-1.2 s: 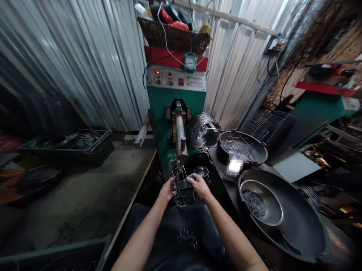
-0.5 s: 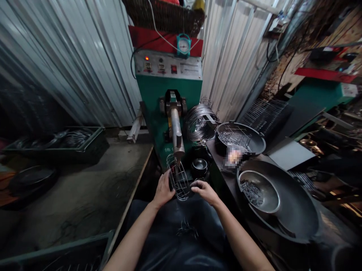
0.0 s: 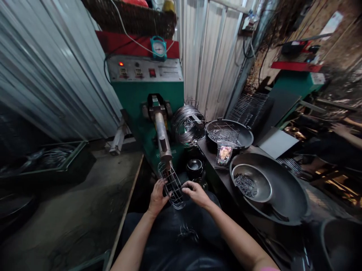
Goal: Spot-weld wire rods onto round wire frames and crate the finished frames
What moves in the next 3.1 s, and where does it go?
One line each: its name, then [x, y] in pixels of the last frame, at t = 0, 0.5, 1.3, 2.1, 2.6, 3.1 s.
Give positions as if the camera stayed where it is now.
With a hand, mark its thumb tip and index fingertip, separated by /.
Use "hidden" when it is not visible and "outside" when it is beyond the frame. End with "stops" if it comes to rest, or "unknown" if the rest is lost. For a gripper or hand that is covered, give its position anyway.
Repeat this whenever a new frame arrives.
left hand: [171, 191]/[168, 181] [172, 187]/[166, 176] [172, 186]/[166, 175] [174, 185]/[166, 176] [172, 180]/[165, 174] [171, 181]/[164, 175]
right hand: [183, 188]/[182, 189] [177, 176]/[176, 177] [175, 172]/[174, 173] [182, 182]/[181, 182] [176, 173]/[175, 174] [178, 175]/[177, 176]

